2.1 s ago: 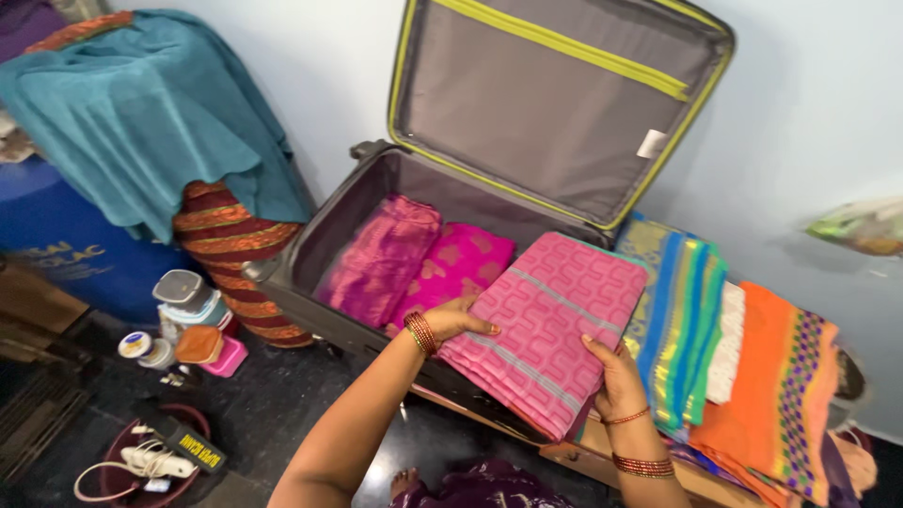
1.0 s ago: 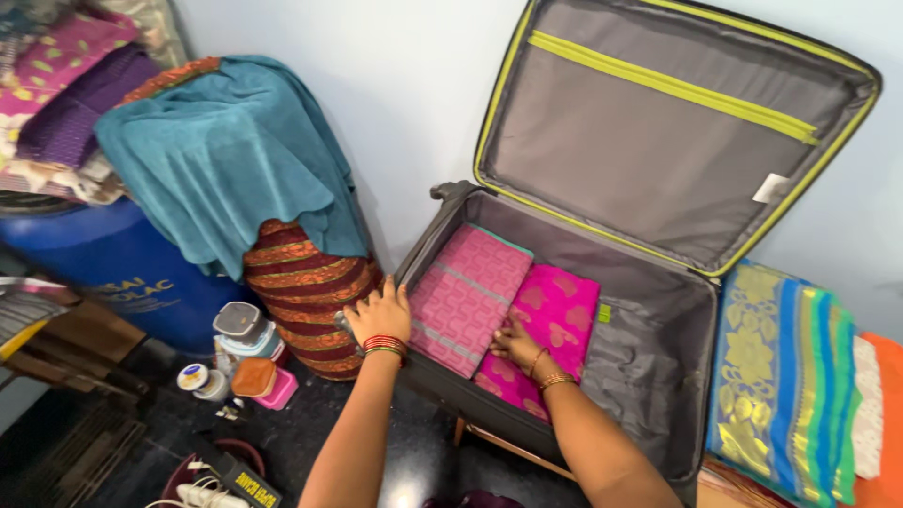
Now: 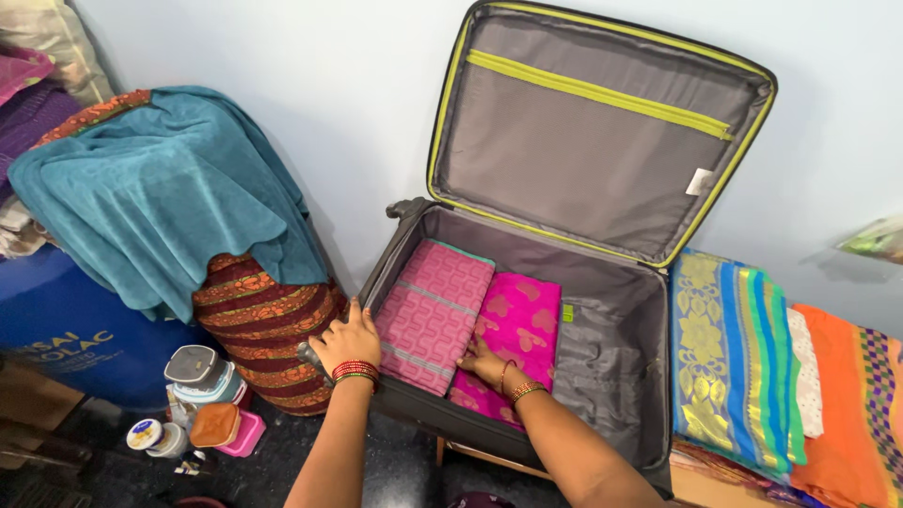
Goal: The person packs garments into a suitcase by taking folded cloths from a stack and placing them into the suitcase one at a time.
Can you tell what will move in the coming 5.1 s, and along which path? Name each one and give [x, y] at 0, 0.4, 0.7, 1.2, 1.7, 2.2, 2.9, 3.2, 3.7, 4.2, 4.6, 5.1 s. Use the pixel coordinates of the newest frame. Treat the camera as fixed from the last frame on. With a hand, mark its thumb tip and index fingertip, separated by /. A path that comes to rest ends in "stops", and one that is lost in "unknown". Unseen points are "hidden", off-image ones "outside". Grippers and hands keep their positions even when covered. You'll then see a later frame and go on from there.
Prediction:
blue, green and gold folded sari: [732, 360] [732, 360] [732, 360] [732, 360] [740, 361] [772, 368] [528, 337] [513, 342] [513, 342] [524, 347] [538, 351] [538, 351]
left hand: [367, 312]/[352, 298] [364, 314]/[351, 300] [365, 317]/[352, 300] [368, 338]/[339, 316] [438, 370]/[409, 345] [443, 370]/[416, 346] [436, 358]/[418, 345] [439, 360]/[422, 346] [469, 370]/[450, 343] [476, 374]/[456, 345] [469, 373]/[447, 346] [470, 371]/[445, 351]
right hand: [456, 361]/[473, 329] [492, 336]/[513, 309] [651, 328]/[670, 309] [743, 357]/[785, 345] [771, 357]/[779, 362] [792, 350]/[778, 337] [550, 347]/[544, 340] [528, 367]/[526, 364] [536, 362]/[536, 356] [544, 372]/[545, 364] [591, 337]/[605, 318] [711, 406]/[741, 359]

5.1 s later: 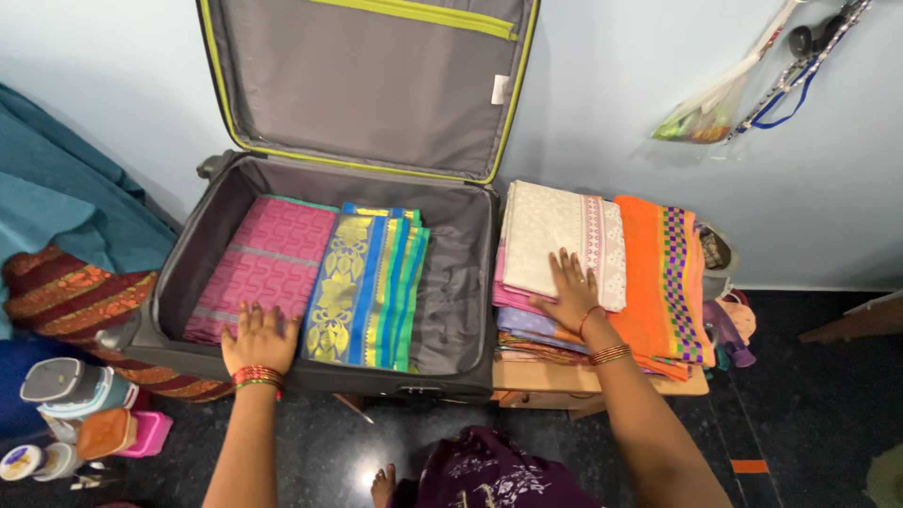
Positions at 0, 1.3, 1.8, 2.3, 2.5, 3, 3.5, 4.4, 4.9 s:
cream and pink folded sari: [562, 244] [521, 168] [298, 224] [286, 261] [278, 258] [263, 262] stops
left hand: [296, 318]/[274, 304] [276, 309]/[250, 286] [206, 313]/[168, 274] [201, 312]/[168, 273] [200, 312]/[167, 273] [202, 314]/[170, 276] [200, 315]/[171, 274] [206, 318]/[173, 278] [202, 322]/[170, 282]
right hand: [529, 300]/[553, 253] [539, 204]/[548, 188] [319, 227]/[323, 207] [321, 276]/[341, 250] [315, 276]/[336, 244] [350, 254]/[375, 234] [386, 252]/[400, 247] [506, 256]/[529, 244] [499, 274]/[536, 253]

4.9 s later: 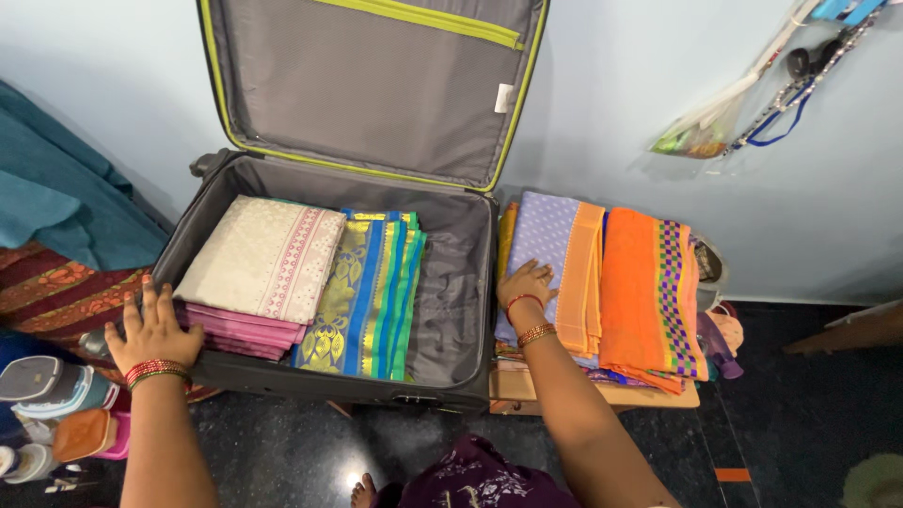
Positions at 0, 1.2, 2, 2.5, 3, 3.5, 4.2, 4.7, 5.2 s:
lavender dotted folded sari: [555, 270] [460, 197] [374, 288] stops
yellow folded sari with red border: [506, 243] [506, 243] [506, 243] [506, 243] [506, 243] [506, 243] [506, 243] [549, 267] [492, 265]
right hand: [503, 277]/[540, 256] [486, 216]/[486, 183] [405, 286]/[417, 284] [392, 284]/[410, 280] [501, 253]/[524, 232] [546, 288]/[583, 282] [497, 353]/[507, 298] [549, 296]/[552, 286] [481, 276]/[485, 260]

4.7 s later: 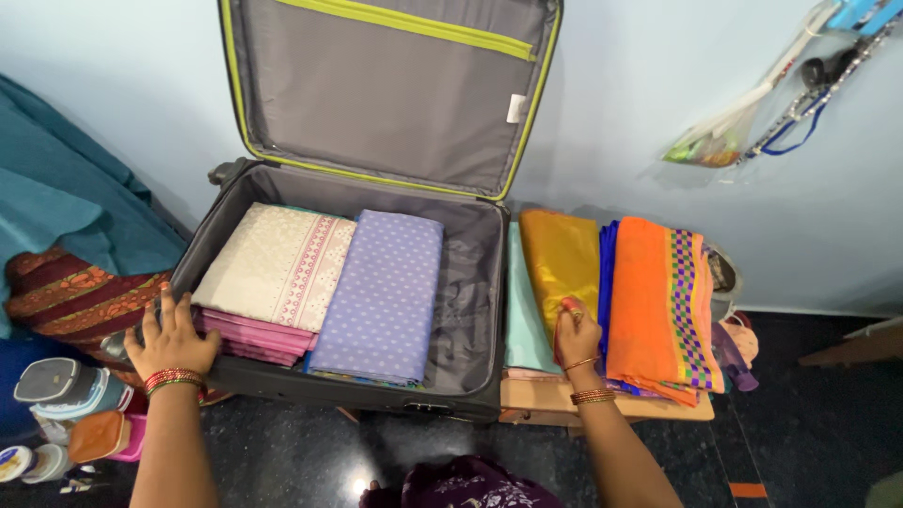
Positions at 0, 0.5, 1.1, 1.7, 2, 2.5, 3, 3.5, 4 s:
yellow folded sari with red border: [562, 279] [508, 276] [370, 273] [359, 291] [358, 297] [337, 290] [268, 265] [267, 264] [255, 269]
right hand: [562, 309]/[565, 298] [495, 288]/[500, 272] [317, 340]/[319, 306] [387, 278]/[417, 272] [380, 290]/[403, 290] [360, 295]/[362, 285] [287, 266]/[293, 257] [290, 290]/[317, 278] [478, 253]/[478, 253]

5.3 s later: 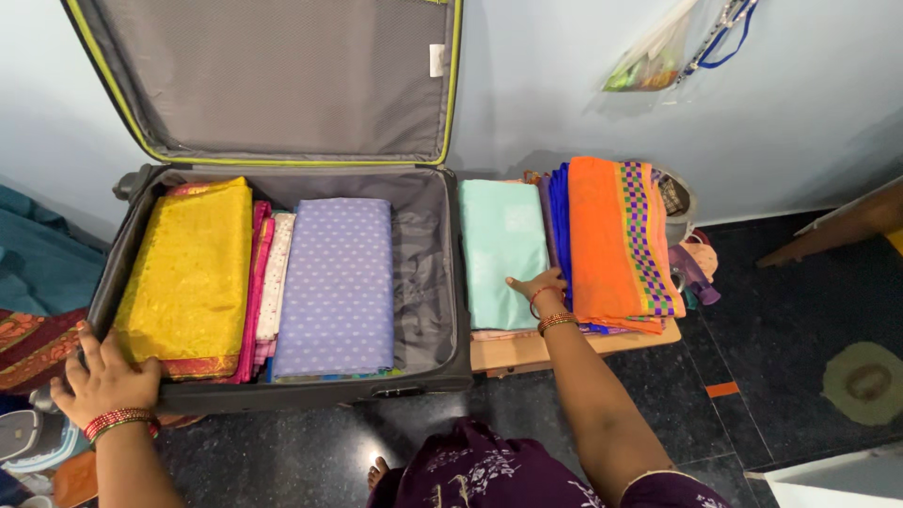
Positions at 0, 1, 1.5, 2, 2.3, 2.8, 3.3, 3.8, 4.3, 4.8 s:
mint folded sari with blue patterned side: [504, 253] [505, 242] [413, 194] [342, 272] [318, 273] [323, 285] [325, 291] [335, 286] [317, 288] [317, 288]
right hand: [508, 279]/[559, 272] [523, 240]/[513, 237] [429, 199]/[424, 178] [288, 302]/[293, 295] [256, 334]/[246, 304] [371, 228]/[365, 232] [345, 242]/[341, 248] [358, 237]/[373, 236] [298, 273]/[317, 237] [287, 261]/[304, 225]

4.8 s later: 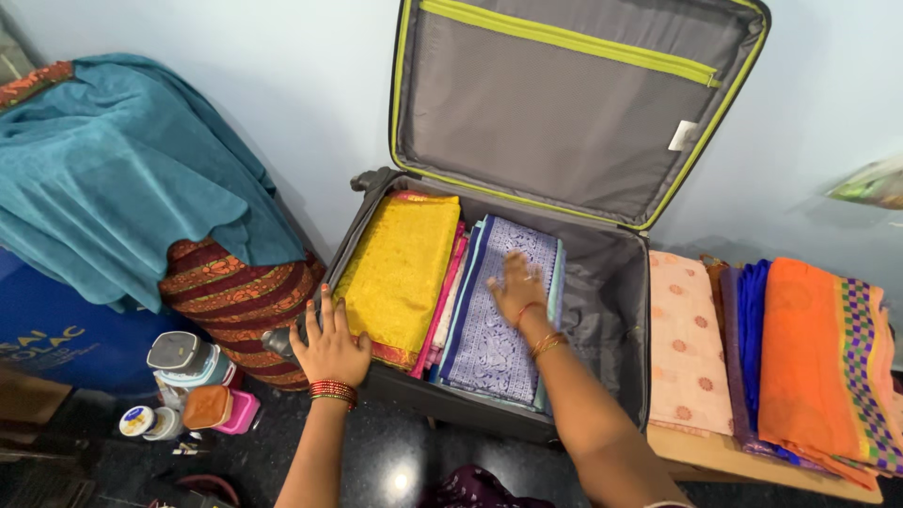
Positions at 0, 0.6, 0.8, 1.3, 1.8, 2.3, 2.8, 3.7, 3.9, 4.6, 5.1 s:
peach dotted folded sari: [687, 341] [687, 341] [687, 341] [687, 341] [687, 341] [689, 350] [701, 340] [616, 321] [588, 318] [576, 329] [576, 329]
left hand: [361, 333]/[338, 300] [362, 331]/[339, 298] [359, 329]/[338, 297] [349, 339]/[332, 308] [382, 350]/[351, 327] [387, 350]/[356, 333] [386, 347]/[358, 325] stops
right hand: [488, 282]/[507, 252] [466, 354]/[464, 311] [450, 373]/[440, 340] [692, 323]/[700, 308] [677, 369]/[731, 366] [704, 371]/[698, 371] [712, 343]/[693, 339] [593, 345]/[612, 337] [560, 358]/[588, 320] [549, 318]/[565, 296] [539, 292]/[572, 273]

